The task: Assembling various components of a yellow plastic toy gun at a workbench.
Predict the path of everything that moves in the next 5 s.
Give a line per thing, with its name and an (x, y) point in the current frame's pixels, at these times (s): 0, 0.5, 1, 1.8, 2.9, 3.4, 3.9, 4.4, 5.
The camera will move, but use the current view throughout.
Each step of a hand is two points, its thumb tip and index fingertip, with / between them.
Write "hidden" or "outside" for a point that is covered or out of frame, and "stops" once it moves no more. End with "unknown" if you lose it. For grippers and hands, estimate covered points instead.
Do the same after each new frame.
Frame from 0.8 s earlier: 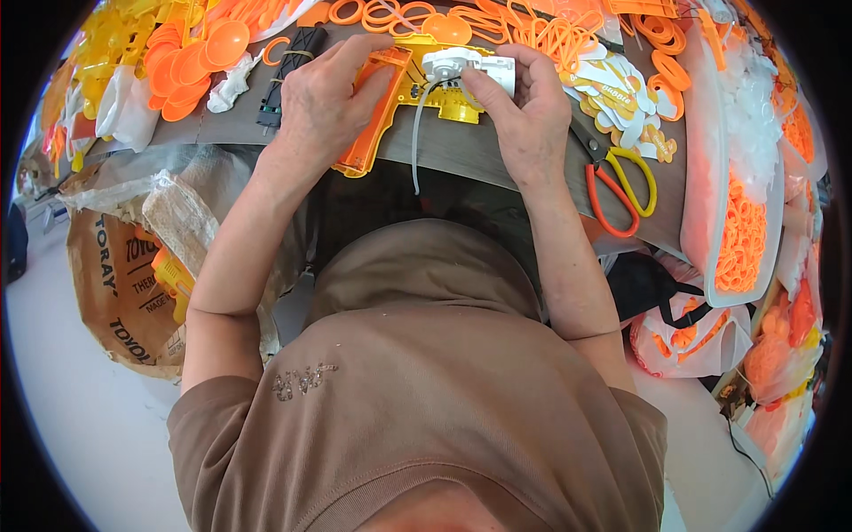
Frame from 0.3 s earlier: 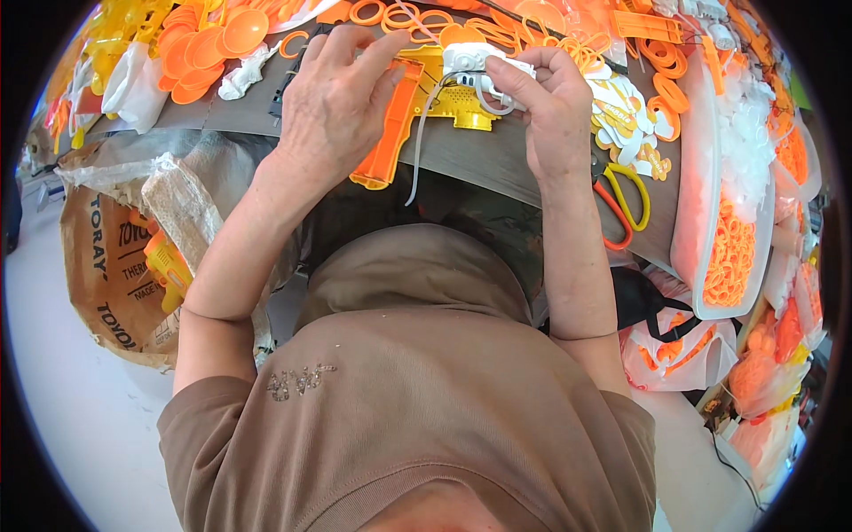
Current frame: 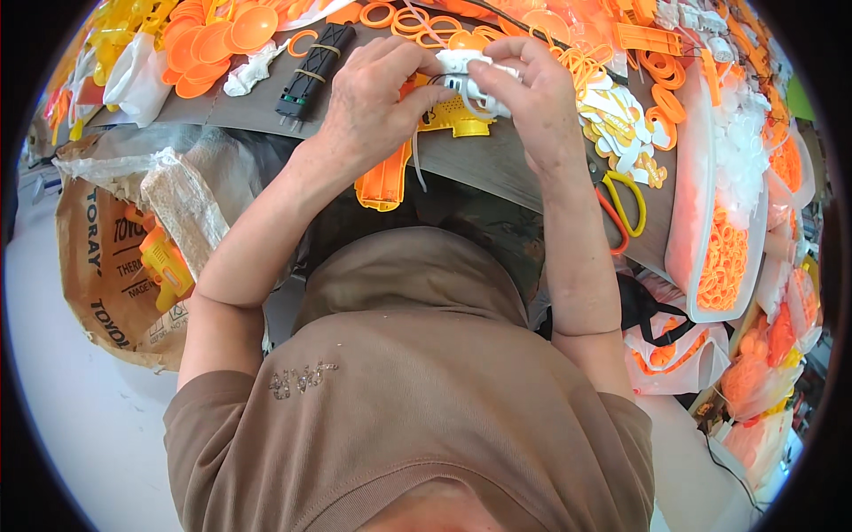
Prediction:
yellow toy gun shell with orange grip insert: (419, 112) (451, 120) (445, 131) (402, 109) (396, 99) (391, 97) stops
white bubble motor mechanism with tube: (471, 74) (471, 70) (480, 92) (453, 87) (424, 45) (419, 39) (421, 38) (432, 37) (433, 35)
left hand: (444, 92)/(427, 72) (449, 105)/(446, 97) (440, 110)/(470, 74) (422, 99)/(434, 46) (411, 72)/(424, 13) (388, 67)/(404, 28) (408, 71)/(425, 17) (408, 71)/(424, 19) (399, 58)/(406, 36)
right hand: (475, 67)/(485, 52) (462, 72)/(483, 45) (460, 92)/(474, 54) (463, 134)/(479, 43) (427, 103)/outside (425, 85)/outside (423, 87)/outside (460, 139)/outside (493, 126)/outside

